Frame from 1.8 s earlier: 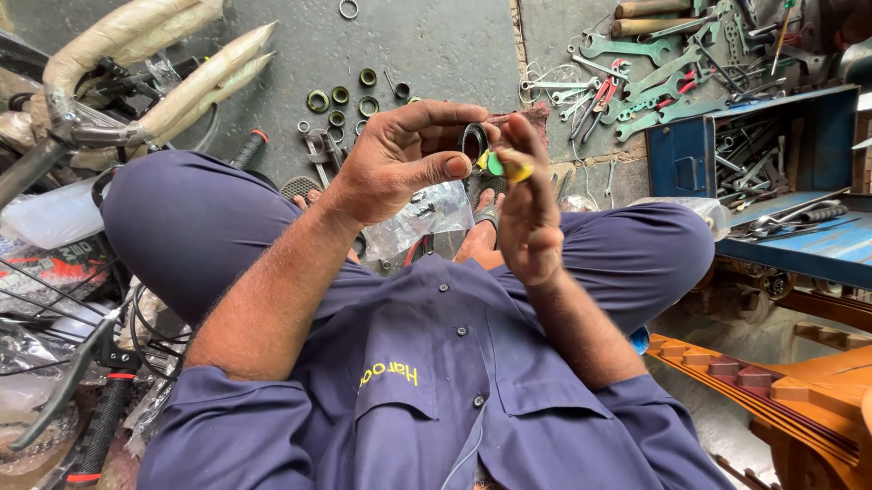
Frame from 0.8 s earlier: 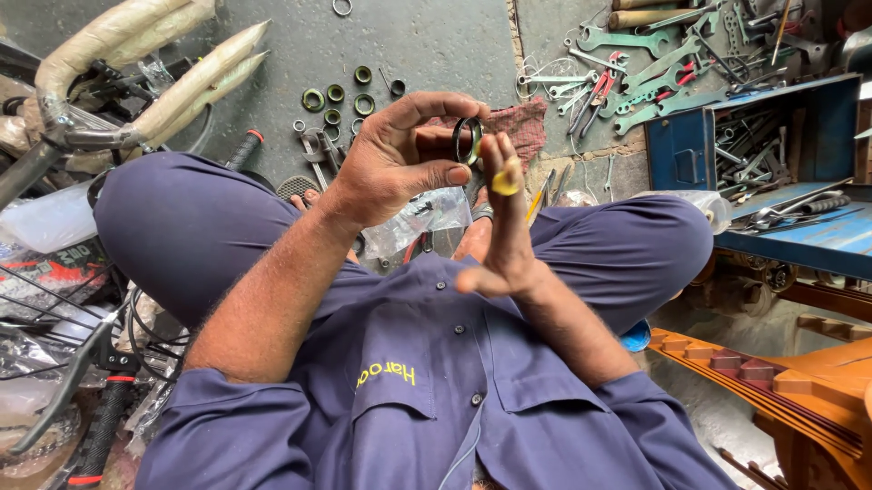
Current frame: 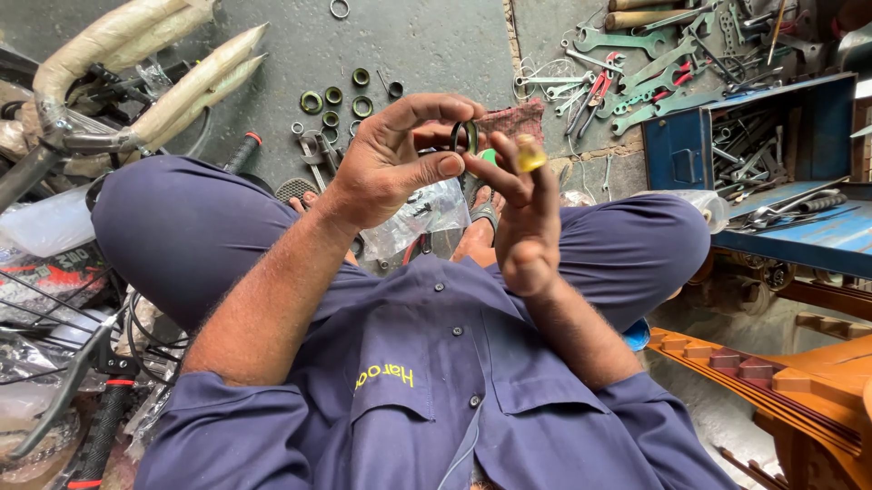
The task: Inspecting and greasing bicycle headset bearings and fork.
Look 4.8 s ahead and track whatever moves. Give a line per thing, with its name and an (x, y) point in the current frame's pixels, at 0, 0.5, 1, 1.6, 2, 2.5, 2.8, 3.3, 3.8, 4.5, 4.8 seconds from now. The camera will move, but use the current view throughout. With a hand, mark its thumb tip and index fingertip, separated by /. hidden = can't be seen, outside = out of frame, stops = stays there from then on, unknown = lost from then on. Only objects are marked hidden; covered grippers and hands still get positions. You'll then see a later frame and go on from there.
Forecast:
left hand: (456, 167)/(461, 124) (455, 166)/(472, 107) (459, 170)/(481, 116) (461, 176)/(471, 117) (444, 174)/(457, 113) (443, 156)/(461, 105) (456, 163)/(468, 111) (462, 166)/(478, 110) (466, 178)/(483, 115) (466, 172)/(485, 116) (464, 171)/(476, 118)
right hand: (514, 260)/(533, 149) (467, 237)/(545, 147) (459, 239)/(537, 132) (488, 274)/(540, 150) (437, 268)/(475, 162) (483, 242)/(525, 164) (481, 207)/(496, 151) (474, 209)/(499, 150) (493, 235)/(539, 146) (468, 219)/(542, 145) (488, 233)/(543, 141)

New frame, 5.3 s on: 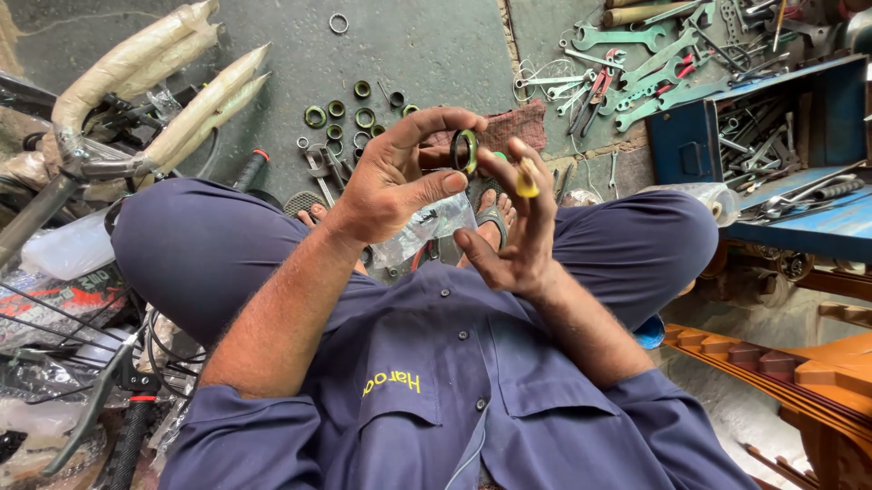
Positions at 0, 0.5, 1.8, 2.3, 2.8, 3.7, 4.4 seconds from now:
black headset bearing cup: (465, 151) (464, 155) (482, 176) (438, 156) (452, 124) (386, 102) hidden
left hand: (460, 182)/(467, 122) (455, 180)/(466, 127) (461, 199)/(465, 157) (431, 177)/(432, 139) (440, 142)/(444, 106) (370, 91)/(380, 83) (364, 140)/(355, 131)
right hand: (456, 227)/(529, 165) (467, 228)/(508, 157) (451, 251)/(496, 179) unknown

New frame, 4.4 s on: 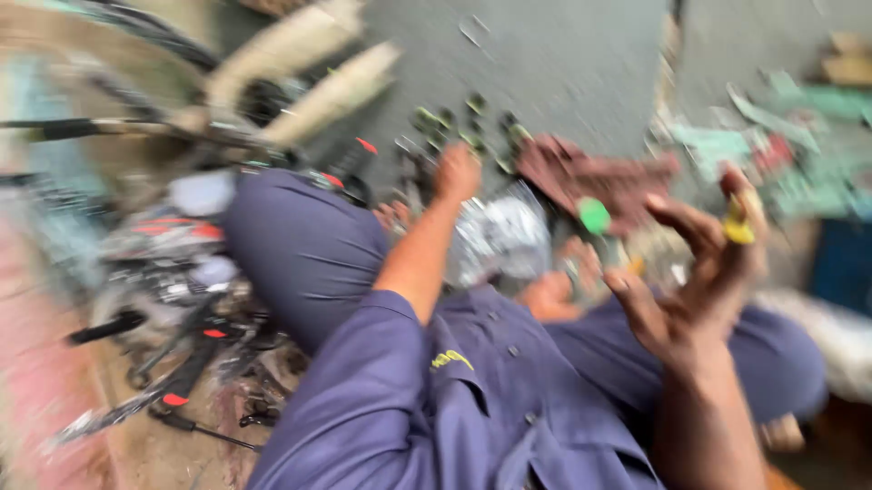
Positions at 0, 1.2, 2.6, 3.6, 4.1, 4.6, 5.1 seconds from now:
black headset bearing cup: hidden hidden (499, 108) (547, 162) (561, 177) stops
left hand: (473, 156)/(466, 146) (417, 154)/(407, 155) (485, 103)/(496, 112) (540, 175)/(552, 142) (550, 194)/(563, 149) stops
right hand: (608, 270)/(749, 214) (624, 218)/(747, 154) (656, 236)/(715, 120) (544, 222)/(572, 189) (560, 248)/(589, 171) (555, 236)/(575, 184) (565, 224)/(592, 185)

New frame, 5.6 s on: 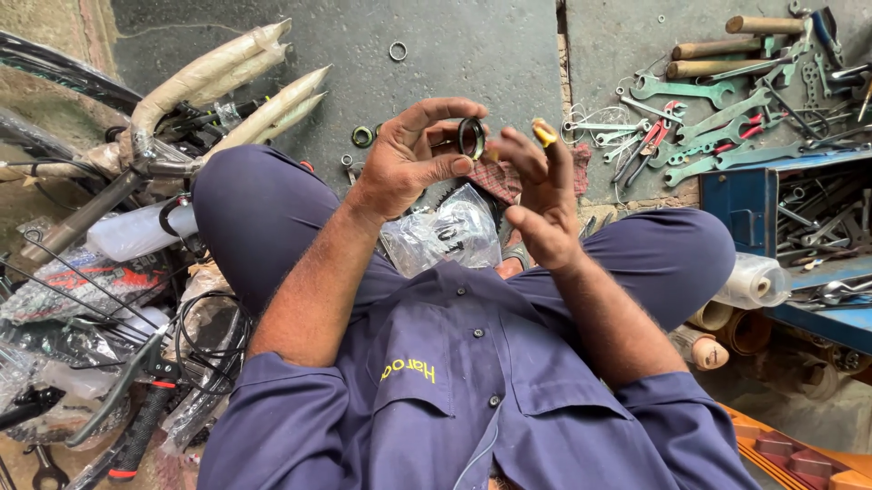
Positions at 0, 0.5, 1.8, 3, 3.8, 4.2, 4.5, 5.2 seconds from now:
left hand: (464, 166)/(470, 111) (468, 167)/(473, 109) (461, 162)/(464, 108) (455, 153)/(474, 112) (464, 169)/(466, 119) (464, 165)/(464, 118) (462, 163)/(456, 118) (460, 164)/(455, 121)
right hand: (501, 215)/(534, 131) (476, 199)/(522, 148) (473, 215)/(516, 137) (474, 193)/(508, 129) (480, 196)/(520, 133) (486, 213)/(526, 128) (465, 205)/(491, 151) (460, 212)/(497, 148)

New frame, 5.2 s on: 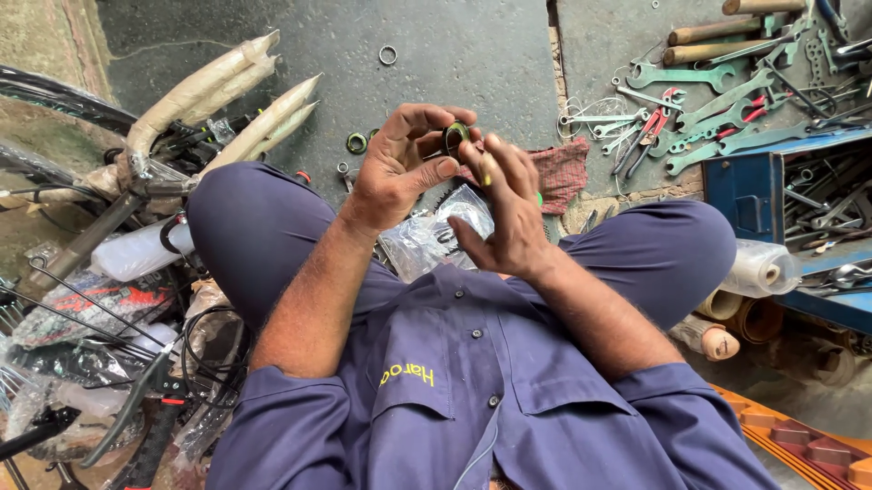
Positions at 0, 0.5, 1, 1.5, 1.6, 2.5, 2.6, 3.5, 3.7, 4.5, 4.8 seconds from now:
black headset bearing cup: (456, 139) (464, 142) (459, 142) (463, 149) (463, 149) (439, 117) (437, 124) (421, 87) stops
clear printed plastic bag: (435, 238) (435, 238) (435, 238) (435, 238) (435, 238) (435, 238) (435, 238) (435, 238) (435, 238) (471, 239) (470, 219)
left hand: (453, 167)/(447, 125) (452, 165)/(453, 130) (451, 168)/(449, 132) (453, 176)/(457, 139) (453, 173)/(457, 138) (433, 90)/(444, 98) (434, 105)/(441, 112) (361, 90)/(345, 84) (374, 108)/(364, 105) (448, 251)/(451, 245) (451, 234)/(439, 226)
right hand: (456, 215)/(490, 151) (469, 216)/(511, 144) (464, 210)/(487, 154) (480, 220)/(513, 138) (493, 218)/(523, 132) (573, 131)/(668, 55) (562, 135)/(654, 59) (590, 134)/(672, 62) (604, 132)/(661, 76) (609, 129)/(678, 76) (615, 124)/(659, 75)

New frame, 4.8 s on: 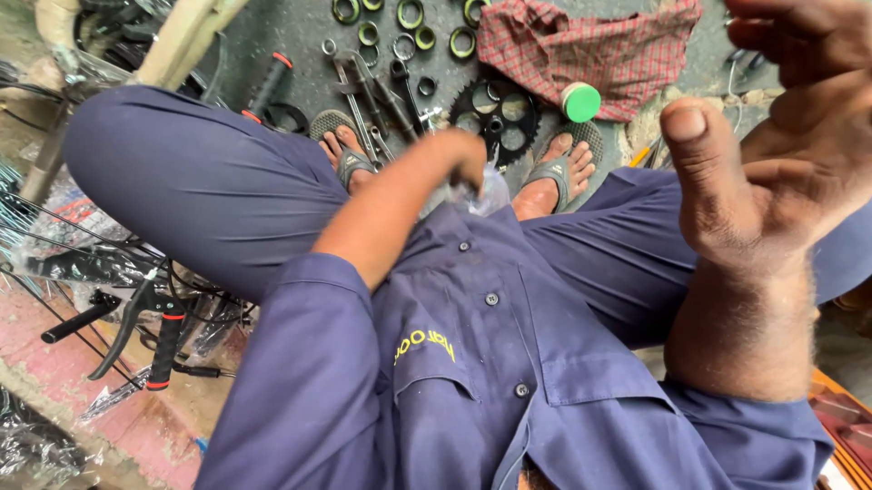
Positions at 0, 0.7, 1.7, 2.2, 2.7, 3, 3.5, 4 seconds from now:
red checkered rag: (586, 57) (586, 57) (606, 69) (617, 49) (600, 53) stops
left hand: (474, 189)/(462, 177) (430, 59)/(420, 43) (513, 51)/(525, 26) outside outside outside unknown
right hand: (672, 119)/(780, 28) (708, 109)/(777, 33) (707, 91)/outside unknown

